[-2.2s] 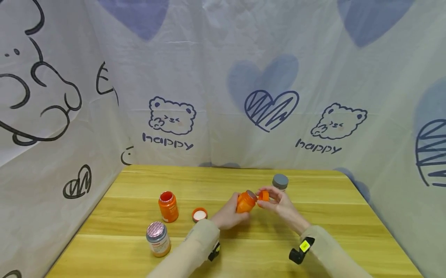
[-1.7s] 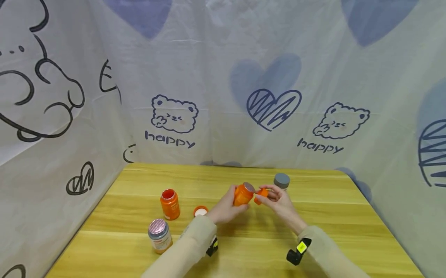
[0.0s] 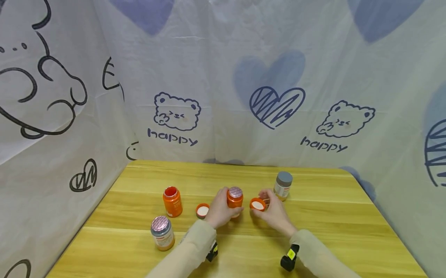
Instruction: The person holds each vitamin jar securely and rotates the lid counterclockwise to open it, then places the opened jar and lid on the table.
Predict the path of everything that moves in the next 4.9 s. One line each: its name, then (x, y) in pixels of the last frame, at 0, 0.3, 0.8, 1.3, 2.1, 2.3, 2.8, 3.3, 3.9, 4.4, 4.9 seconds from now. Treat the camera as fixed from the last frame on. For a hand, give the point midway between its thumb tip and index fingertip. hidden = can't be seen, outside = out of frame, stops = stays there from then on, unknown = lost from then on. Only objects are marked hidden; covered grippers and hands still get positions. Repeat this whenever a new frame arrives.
left hand: (236, 196) (235, 197) (236, 198) (235, 200) (234, 201) (235, 201) (238, 203) (240, 189) (255, 174) (271, 188) (273, 198)
right hand: (252, 199) (253, 200) (253, 202) (252, 203) (253, 204) (254, 205) (256, 206) (258, 195) (276, 176) (280, 173) (276, 175)

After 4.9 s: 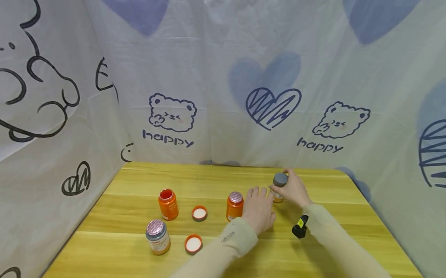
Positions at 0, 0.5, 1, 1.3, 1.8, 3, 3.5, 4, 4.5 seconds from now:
white vitamin jar with gray lid: (279, 187) (279, 187) (282, 189) (283, 189) (282, 196) (262, 229) (261, 231) (260, 233) (263, 234)
left hand: (270, 199) (268, 203) (271, 200) (272, 197) (271, 203) (256, 227) (258, 231) stops
right hand: (272, 176) (273, 178) (276, 180) (277, 180) (275, 187) (257, 219) (255, 218) (258, 215) (262, 216)

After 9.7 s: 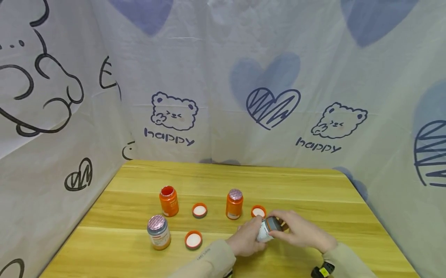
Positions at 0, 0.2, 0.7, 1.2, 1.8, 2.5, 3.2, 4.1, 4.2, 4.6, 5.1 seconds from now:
right hand: (263, 222) (263, 223) (265, 226) (264, 225) (265, 210) (267, 218) (266, 220) (265, 223) (265, 224) (266, 228) (265, 224)

